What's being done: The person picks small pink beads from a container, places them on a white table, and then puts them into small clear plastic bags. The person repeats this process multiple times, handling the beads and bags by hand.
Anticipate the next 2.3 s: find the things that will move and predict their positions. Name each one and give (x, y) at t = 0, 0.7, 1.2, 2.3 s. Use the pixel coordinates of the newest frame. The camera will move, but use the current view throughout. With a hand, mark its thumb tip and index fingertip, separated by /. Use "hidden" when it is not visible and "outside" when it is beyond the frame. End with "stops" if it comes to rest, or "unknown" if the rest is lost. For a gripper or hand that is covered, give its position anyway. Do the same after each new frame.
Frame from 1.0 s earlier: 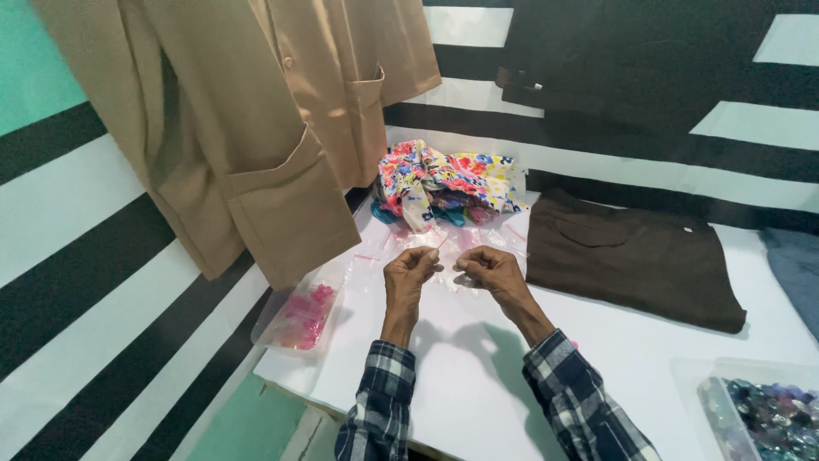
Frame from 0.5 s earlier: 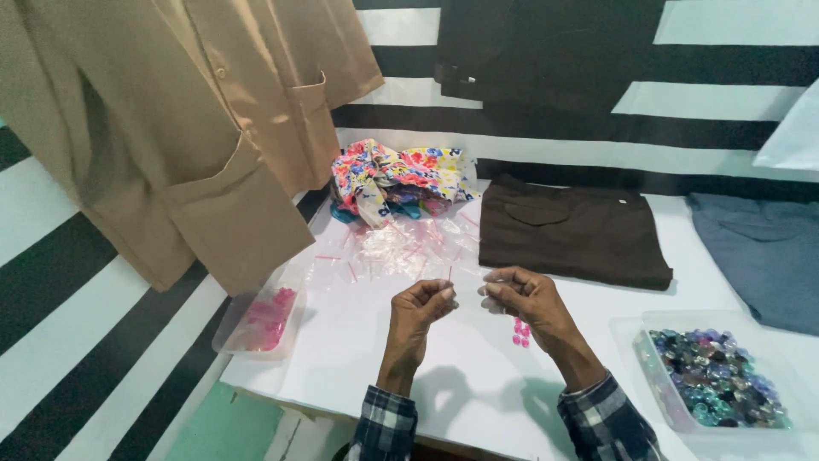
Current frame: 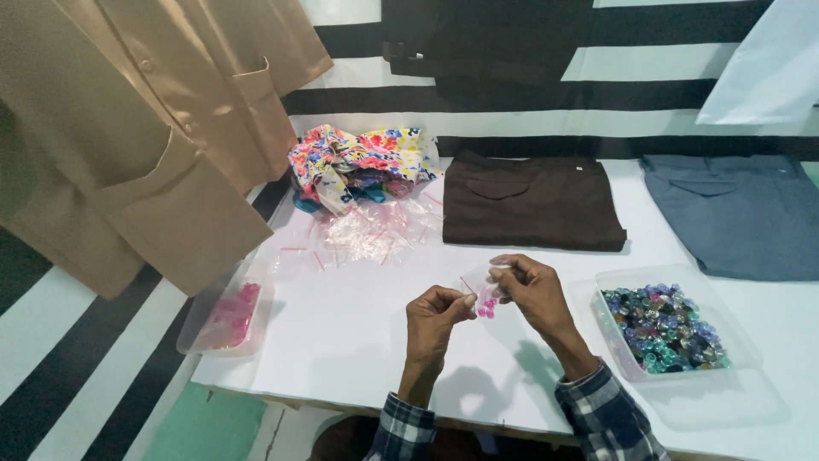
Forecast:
small clear plastic zip bag: (481, 286) (437, 285) (444, 291) (448, 297)
left hand: (476, 297)/(469, 297) (451, 290)/(446, 289) (454, 297)/(453, 298) (434, 289)/(446, 285)
right hand: (491, 273)/(490, 263) (446, 300)/(440, 286) (456, 298)/(449, 285) (459, 315)/(458, 314)

